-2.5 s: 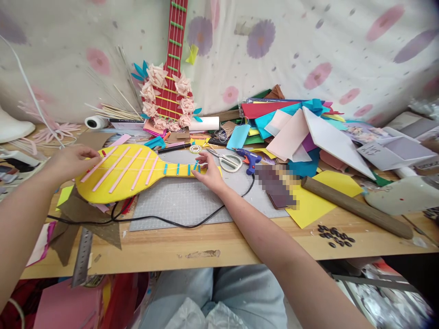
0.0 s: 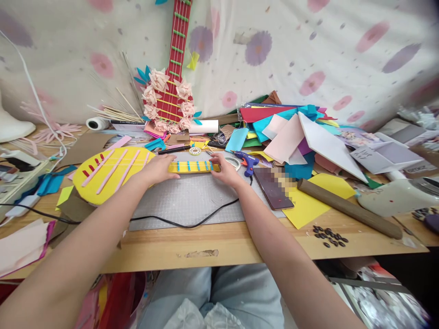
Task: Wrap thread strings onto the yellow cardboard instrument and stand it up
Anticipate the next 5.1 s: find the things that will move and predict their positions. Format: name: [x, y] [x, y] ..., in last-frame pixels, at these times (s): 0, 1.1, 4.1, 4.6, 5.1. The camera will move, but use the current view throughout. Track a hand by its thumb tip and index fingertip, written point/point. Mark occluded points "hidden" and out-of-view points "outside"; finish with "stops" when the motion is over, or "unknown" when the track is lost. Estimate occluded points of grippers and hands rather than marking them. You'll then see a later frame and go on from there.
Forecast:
thin white thread: [137, 165] [160, 168] [144, 166] stops
left hand: [177, 176]/[175, 158] [150, 156]/[148, 151] [99, 152]/[94, 149] [109, 160]/[101, 160] [151, 152]/[144, 142]
right hand: [213, 172]/[210, 156] [209, 180]/[208, 165] [213, 179]/[211, 162] stops

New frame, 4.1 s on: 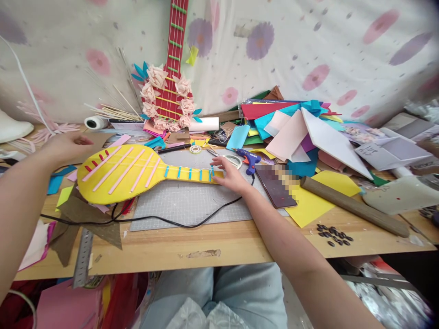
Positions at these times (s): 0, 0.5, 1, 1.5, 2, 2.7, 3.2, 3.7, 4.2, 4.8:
left hand: [98, 151]/[93, 149] [108, 159]/[101, 160] [150, 151]/[144, 140] [189, 183]/[190, 169] [187, 184]/[188, 169] [209, 170]/[208, 161] [210, 171]/[208, 164] [210, 171]/[211, 170] stops

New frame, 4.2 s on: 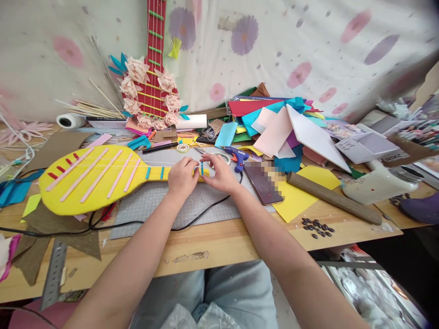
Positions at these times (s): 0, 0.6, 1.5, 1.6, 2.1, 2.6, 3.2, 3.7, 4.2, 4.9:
right hand: [204, 175]/[200, 158] [203, 174]/[201, 157] [204, 175]/[200, 157] [204, 176]/[200, 158] [202, 178]/[197, 166] [203, 173]/[200, 171] [204, 170]/[202, 171] [204, 168]/[202, 170] [204, 181]/[199, 158] [200, 180]/[197, 157]

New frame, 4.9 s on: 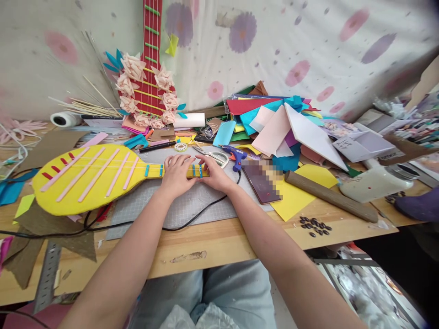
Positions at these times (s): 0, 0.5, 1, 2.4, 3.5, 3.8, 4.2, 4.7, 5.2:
left hand: [196, 175]/[196, 160] [191, 176]/[191, 162] [193, 176]/[194, 166] [197, 173]/[196, 160] [197, 175]/[201, 158] [197, 174]/[194, 151] [200, 171]/[194, 147] [198, 172]/[196, 148] [191, 167]/[194, 154]

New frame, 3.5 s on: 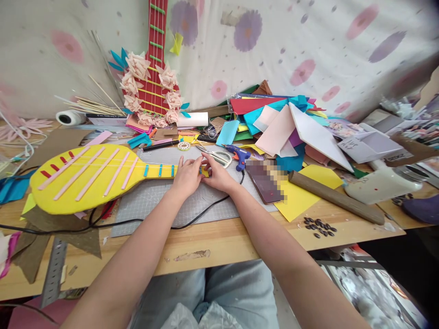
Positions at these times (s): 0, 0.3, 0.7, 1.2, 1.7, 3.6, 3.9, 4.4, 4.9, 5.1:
left hand: [201, 174]/[204, 157] [200, 173]/[198, 150] [204, 170]/[198, 146] [201, 171]/[199, 147] [195, 166]/[197, 153] [195, 163]/[192, 148] [196, 163]/[192, 147] [190, 167]/[195, 150] [199, 176]/[202, 161] [198, 177]/[201, 160]
right hand: [201, 178]/[200, 152] [200, 177]/[202, 150] [206, 172]/[203, 151] [202, 174]/[199, 153] [200, 176]/[196, 156] [198, 175]/[196, 162] [196, 176]/[195, 162] [202, 177]/[201, 164] stops

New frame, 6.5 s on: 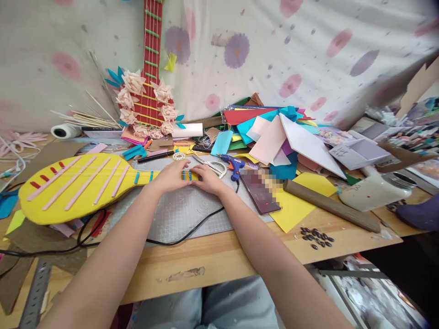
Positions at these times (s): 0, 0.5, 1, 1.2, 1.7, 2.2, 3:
blue hot glue gun: [235, 164] [235, 164] [235, 164] [232, 163] [236, 152] [224, 149] [209, 155]
light blue paper piece: [222, 143] [222, 143] [222, 143] [222, 143] [222, 142] [204, 162] [199, 165]
right hand: [189, 183]/[187, 172] [189, 183]/[187, 171] [215, 167]/[214, 160] [233, 166]/[238, 161] [239, 160]/[244, 153] [221, 160]/[228, 155] [205, 163]/[207, 160]

